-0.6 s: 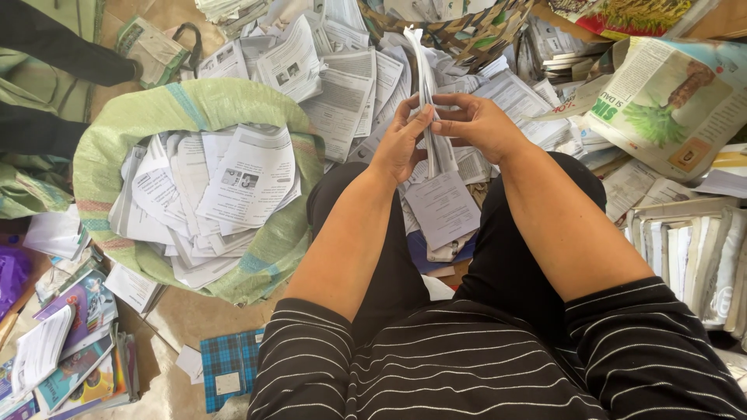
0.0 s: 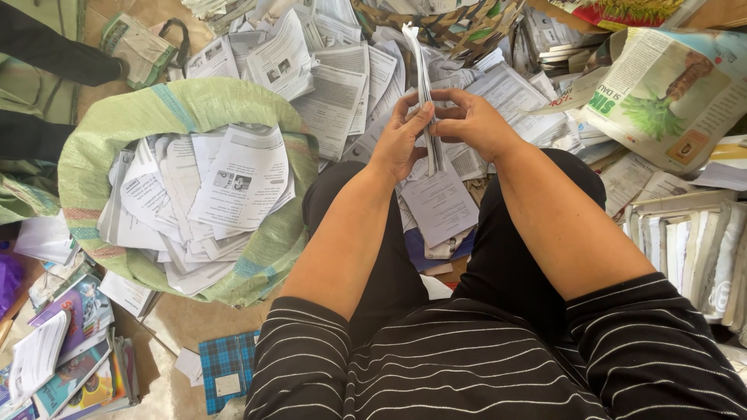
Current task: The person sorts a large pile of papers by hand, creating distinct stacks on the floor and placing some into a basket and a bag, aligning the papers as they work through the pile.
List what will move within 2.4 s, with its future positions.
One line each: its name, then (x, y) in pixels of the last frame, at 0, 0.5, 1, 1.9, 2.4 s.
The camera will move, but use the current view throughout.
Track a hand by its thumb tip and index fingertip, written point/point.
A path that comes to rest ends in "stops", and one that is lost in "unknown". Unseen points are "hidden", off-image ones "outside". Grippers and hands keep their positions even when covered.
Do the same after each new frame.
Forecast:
bundle of printed white pages: (426, 100) (429, 100) (427, 102) (442, 144) (437, 148)
left hand: (428, 106)/(424, 94) (430, 108)/(425, 95) (429, 123)/(416, 99) (425, 164)/(431, 144) (395, 161)/(407, 146)
right hand: (435, 127)/(431, 95) (446, 124)/(433, 99) (431, 123)/(428, 105) (454, 125)/(458, 114) (477, 123)/(475, 123)

